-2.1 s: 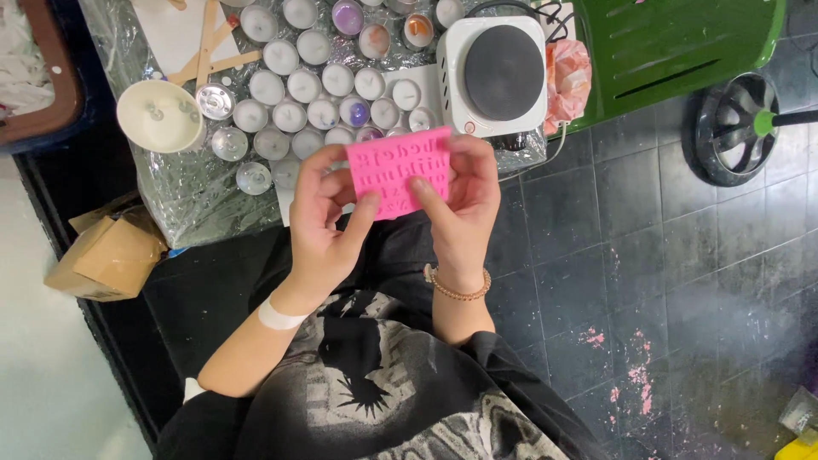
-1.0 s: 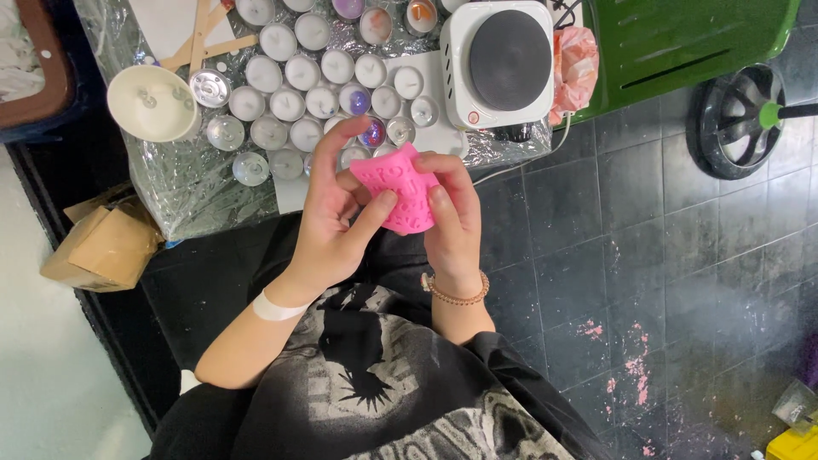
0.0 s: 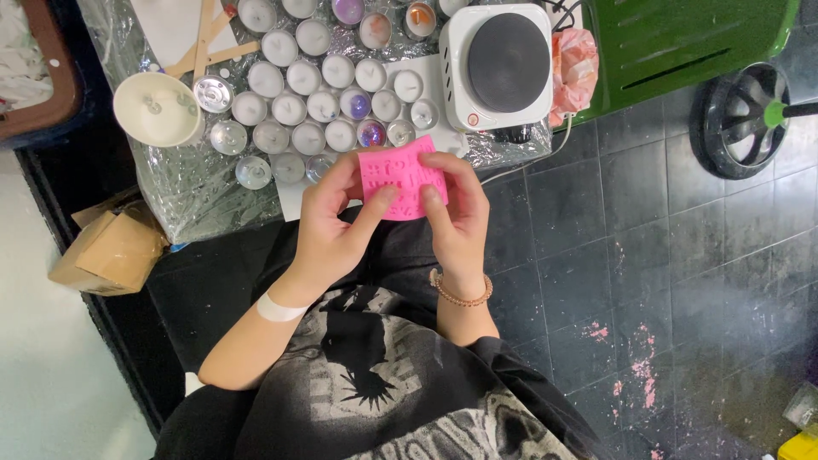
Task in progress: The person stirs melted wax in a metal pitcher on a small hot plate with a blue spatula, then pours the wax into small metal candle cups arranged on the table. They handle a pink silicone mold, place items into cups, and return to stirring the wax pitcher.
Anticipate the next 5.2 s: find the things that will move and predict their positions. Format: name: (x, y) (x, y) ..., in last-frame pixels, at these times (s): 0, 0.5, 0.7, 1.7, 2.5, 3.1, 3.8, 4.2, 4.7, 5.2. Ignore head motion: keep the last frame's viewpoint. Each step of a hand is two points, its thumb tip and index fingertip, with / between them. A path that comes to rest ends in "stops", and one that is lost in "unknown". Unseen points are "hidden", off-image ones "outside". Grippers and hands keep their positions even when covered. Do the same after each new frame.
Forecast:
pink silicone alphabet mold: (401, 180) (410, 170) (409, 173) (407, 179) (407, 185) (399, 156) (404, 158) (393, 203) (416, 162) (420, 175)
left hand: (393, 191)/(388, 158) (384, 181)/(374, 137) (383, 179)/(374, 144) (381, 179)/(377, 157) (385, 181)/(378, 167) (387, 190)/(364, 172) (372, 177)/(361, 137) (373, 185)/(382, 145) (369, 184)/(377, 158) (371, 186)/(371, 147)
right hand: (423, 188)/(428, 162) (438, 177)/(458, 142) (436, 183)/(463, 140) (431, 190)/(449, 151) (432, 198)/(433, 176) (434, 181)/(443, 150) (437, 173)/(444, 135) (420, 191)/(416, 155) (457, 166)/(459, 159) (451, 159)/(451, 142)

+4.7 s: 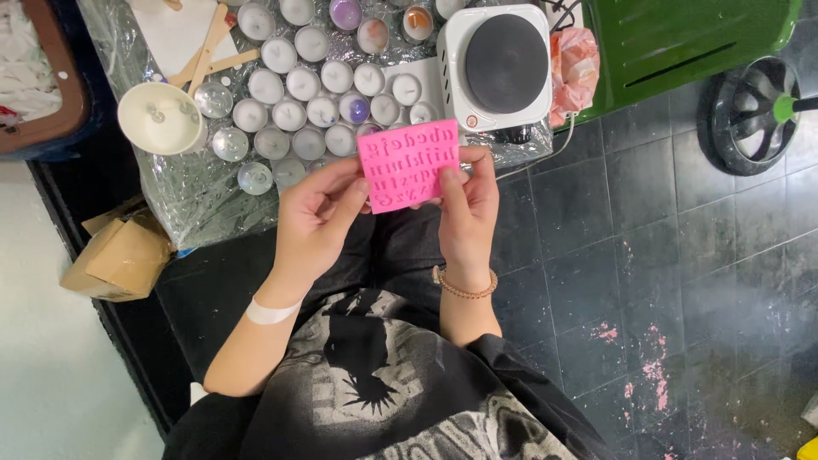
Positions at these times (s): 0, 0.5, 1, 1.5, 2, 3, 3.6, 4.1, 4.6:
pink silicone alphabet mold: (409, 165) (413, 178) (373, 156) (382, 153) (380, 144) (448, 168) (456, 163) (439, 160) (438, 159)
left hand: (363, 188)/(370, 162) (365, 190)/(363, 152) (357, 177)/(336, 156) (364, 182)/(344, 159) (366, 180)/(346, 113) (431, 219)/(428, 193) (418, 223)/(419, 187) (416, 222)/(418, 187) (411, 220)/(417, 183)
right hand: (450, 167)/(452, 160) (444, 161)/(443, 143) (432, 171)/(425, 136) (435, 163)/(441, 129) (402, 197)/(422, 176) (472, 178)/(478, 172) (478, 171)/(484, 164) (458, 166)/(469, 159) (494, 151)/(501, 142)

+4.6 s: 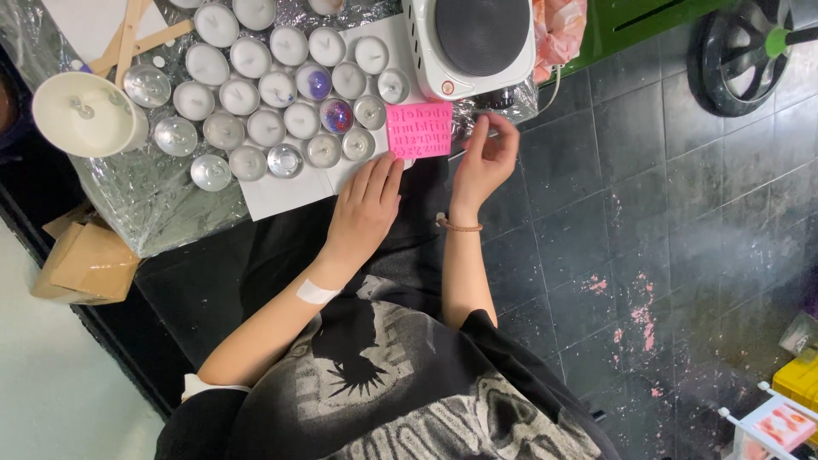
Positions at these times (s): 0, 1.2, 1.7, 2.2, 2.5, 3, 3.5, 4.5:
left hand: (394, 198)/(397, 158) (395, 195)/(396, 159) (400, 197)/(402, 156) (397, 198)/(410, 161) (397, 197)/(406, 159) (395, 195)/(407, 157) (398, 200)/(406, 159) (414, 212)/(411, 196)
right hand: (481, 116)/(488, 106) (513, 99)/(521, 93) (449, 140)/(469, 125) (445, 144)/(458, 116) (447, 141)/(455, 122) (445, 130)/(454, 104) (440, 130)/(446, 102) (418, 156)/(414, 136)

